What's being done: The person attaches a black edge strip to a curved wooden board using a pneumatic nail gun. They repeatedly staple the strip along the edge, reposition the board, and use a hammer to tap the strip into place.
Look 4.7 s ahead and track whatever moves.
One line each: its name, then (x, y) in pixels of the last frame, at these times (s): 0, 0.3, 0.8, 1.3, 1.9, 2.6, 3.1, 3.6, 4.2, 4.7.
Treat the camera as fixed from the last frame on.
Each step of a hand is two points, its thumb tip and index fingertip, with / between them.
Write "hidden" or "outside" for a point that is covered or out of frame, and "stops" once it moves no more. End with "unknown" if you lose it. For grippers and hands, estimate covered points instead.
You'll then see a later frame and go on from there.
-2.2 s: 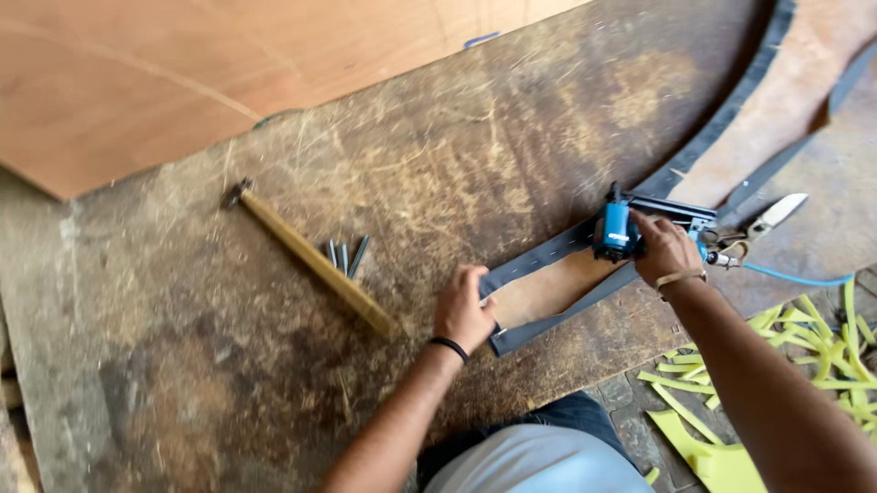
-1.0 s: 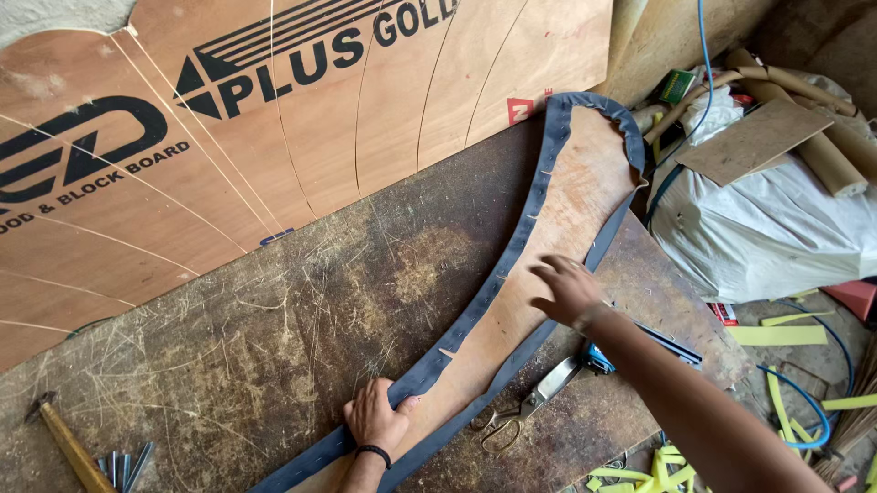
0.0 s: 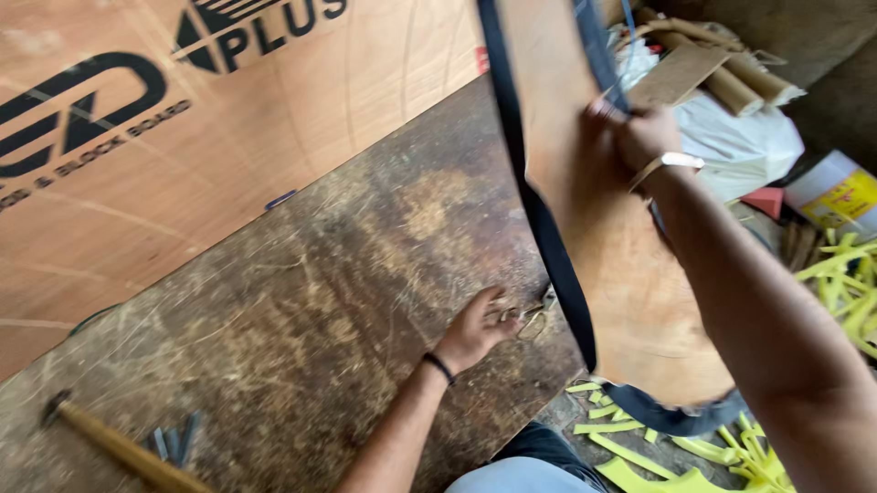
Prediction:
blue pneumatic staple gun: (639, 232) (639, 232) (639, 232) (639, 232) (639, 232) (639, 232) (639, 232) (639, 232) (625, 230) (598, 180)
curved wooden board with black edging: (596, 192) (507, 178) (407, 304) (449, 272) (488, 232) (452, 251) (449, 285) (496, 220) (500, 215) (486, 224)
left hand: (517, 323)/(502, 288) (453, 305)/(444, 277) (377, 329)/(375, 303) (381, 390)/(357, 328) (455, 288)/(453, 234) (536, 163)/(534, 150) (540, 169)/(520, 152) (522, 189)/(532, 149) stops
right hand: (595, 104)/(616, 136) (559, 75)/(544, 81) (411, 339)/(410, 360) (520, 195)/(516, 204) (548, 170)/(537, 184) (545, 176)/(529, 178) (549, 172)/(529, 174) (539, 198)/(539, 203) (607, 258)/(626, 222) (576, 195)/(579, 191)

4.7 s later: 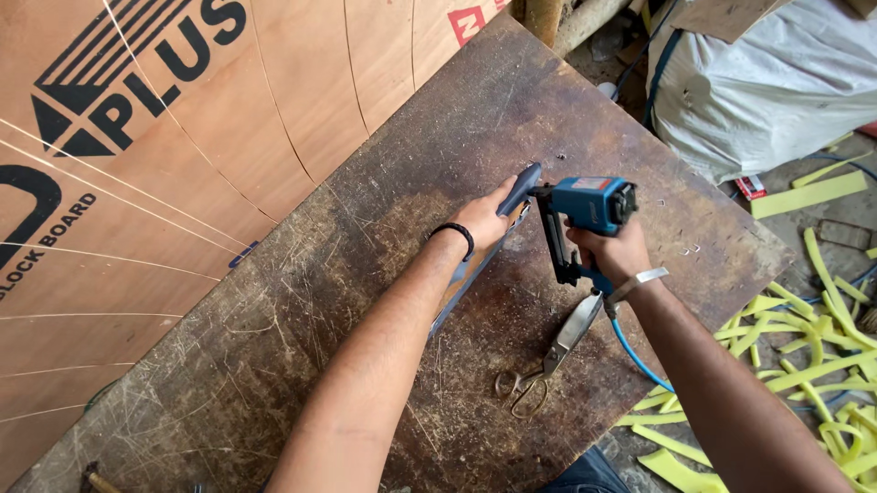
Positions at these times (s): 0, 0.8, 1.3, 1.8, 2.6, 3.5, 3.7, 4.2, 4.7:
blue pneumatic staple gun: (586, 226) (562, 221) (601, 273) (448, 361) outside outside outside outside outside
curved wooden board with black edging: (459, 281) (448, 288) (347, 350) (333, 395) (358, 454) (382, 414) stops
wooden-handled hammer: (103, 481) (103, 481) (103, 481) (103, 481) outside outside stops
left hand: (500, 221)/(512, 174) (491, 221)/(510, 163) (470, 242)/(452, 217) (322, 412)/(299, 393) outside outside outside outside outside
right hand: (568, 235)/(571, 227) (550, 240)/(555, 231) (582, 276)/(584, 274) (438, 371)/(433, 362) outside outside outside outside outside/(267, 487)

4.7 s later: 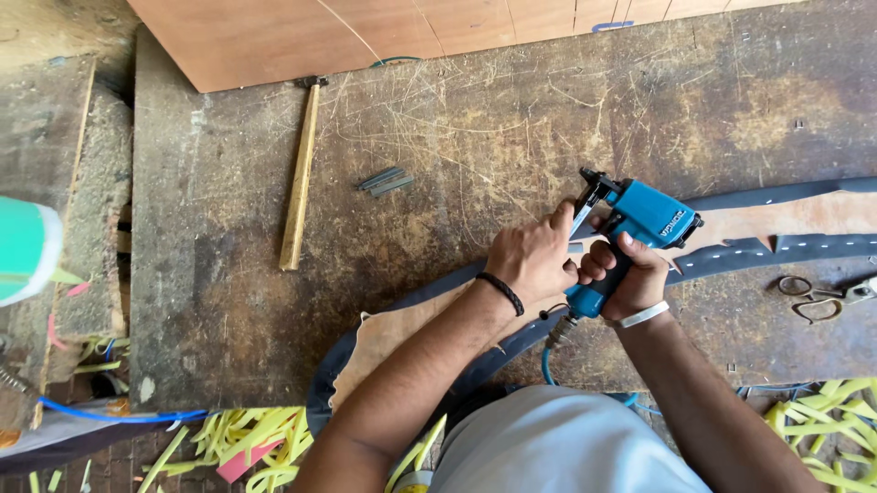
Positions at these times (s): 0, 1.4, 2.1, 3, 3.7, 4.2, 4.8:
blue pneumatic staple gun: (623, 236) (728, 245) (684, 229) (716, 311) (739, 300) (765, 304) outside
curved wooden board with black edging: (575, 260) (575, 260) (575, 260) (582, 253) (622, 210) (681, 201) (702, 185)
left hand: (570, 265)/(561, 208) (597, 268)/(605, 242) (642, 212)/(650, 242) (605, 249)/(589, 210) (627, 250)/(617, 214) (672, 201)/(680, 188) outside/(862, 125)
right hand: (622, 234)/(595, 221) (769, 249)/(736, 231) (706, 232)/(680, 217) (719, 331)/(730, 310) (747, 321)/(743, 321) (775, 315)/(769, 313) outside

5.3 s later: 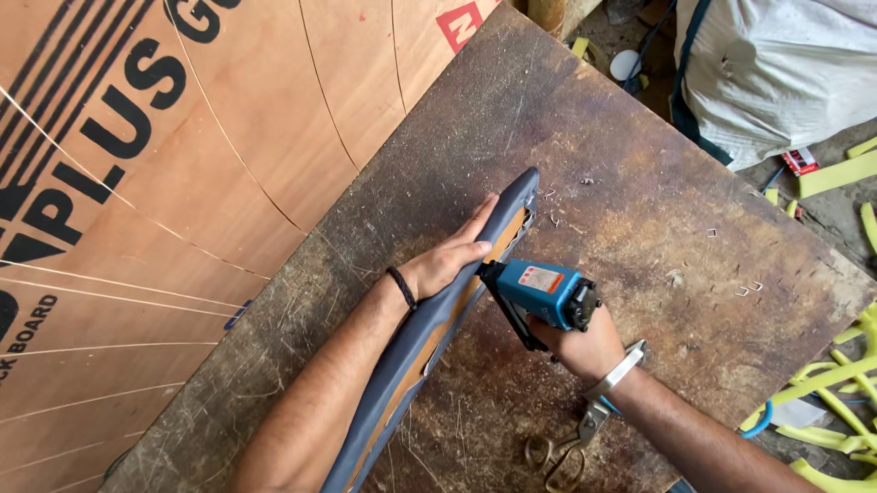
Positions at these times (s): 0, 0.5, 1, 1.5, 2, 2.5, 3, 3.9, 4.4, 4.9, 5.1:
blue pneumatic staple gun: (539, 297) (592, 225) (565, 230) (532, 346) (516, 366) (541, 361) (550, 356) (550, 356) (526, 347) (557, 345) (551, 344)
curved wooden board with black edging: (418, 349) (419, 326) (432, 303) (430, 356) (413, 372) (409, 382) (405, 391) (406, 385) (403, 380) (407, 374) (415, 378)
left hand: (488, 242)/(493, 195) (485, 236)/(498, 169) (481, 239)/(504, 160) (439, 282)/(461, 243) (466, 304)/(472, 243) (473, 308)/(474, 245) (480, 296)/(469, 241) (452, 307)/(446, 259) (451, 307)/(465, 239) (445, 312)/(456, 247) (444, 312)/(456, 243)
right hand: (536, 321)/(535, 288) (579, 250)/(582, 213) (555, 263)/(556, 235) (534, 369)/(534, 325) (507, 381)/(505, 344) (507, 340)/(519, 309) (512, 260)/(485, 260) (512, 241)/(494, 245) (503, 330)/(521, 292) (540, 322)/(541, 310) (534, 319)/(530, 299)

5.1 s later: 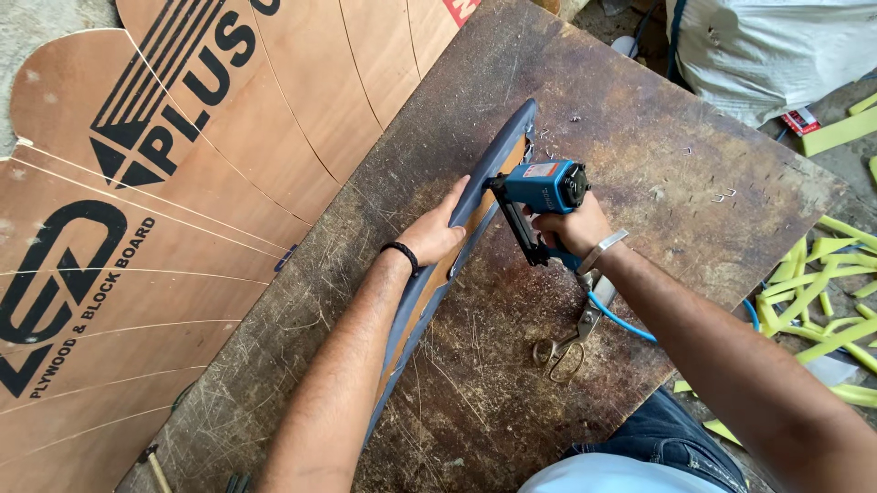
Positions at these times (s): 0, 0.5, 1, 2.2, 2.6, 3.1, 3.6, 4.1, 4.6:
blue pneumatic staple gun: (539, 199) (509, 226) (481, 281) (470, 296) (445, 357) (476, 329) (451, 400) stops
curved wooden board with black edging: (436, 281) (429, 276) (409, 300) (405, 324) (386, 355) (378, 365) (384, 366) (395, 324) (402, 307)
left hand: (457, 231)/(463, 172) (446, 237)/(462, 165) (394, 256)/(422, 228) (432, 304)/(424, 219) (381, 318)/(395, 277) (399, 339)/(389, 281) (391, 352)/(386, 297) (388, 284)/(392, 248) (427, 239)/(413, 190)
right hand: (536, 226)/(531, 211) (510, 251)/(507, 229) (490, 308)/(483, 282) (481, 304)/(482, 281) (456, 371)/(447, 351) (483, 354)/(502, 339) (441, 277)/(437, 295) (452, 228)/(431, 238) (449, 229)/(427, 230)

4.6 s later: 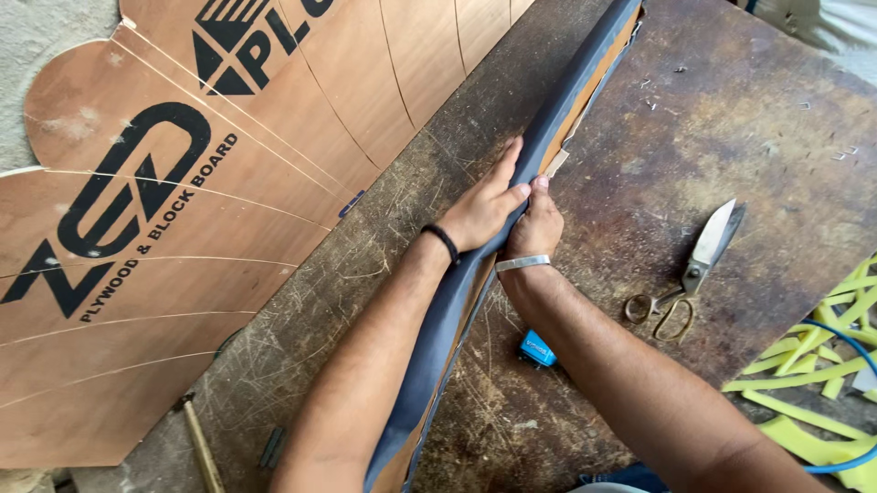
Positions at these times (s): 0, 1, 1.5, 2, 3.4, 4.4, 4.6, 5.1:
blue pneumatic staple gun: (539, 348) (609, 191) (578, 213) (564, 266) (546, 287) (516, 319) (550, 314) (534, 363)
curved wooden board with black edging: (480, 260) (484, 243) (476, 260) (467, 283) (459, 306) (437, 341) (436, 334) (492, 287)
left hand: (528, 186)/(516, 132) (500, 218)/(512, 139) (496, 228)/(511, 139) (458, 248)/(469, 205) (472, 281)/(479, 199) (448, 311)/(448, 247) (446, 308)/(440, 242) (503, 268)/(487, 205)
right hand: (543, 183)/(515, 182) (587, 212)/(594, 200) (571, 240)/(565, 216) (551, 289)/(547, 263) (537, 302)/(536, 276) (521, 340)/(523, 317) (549, 335)/(555, 286) (539, 190)/(515, 202)

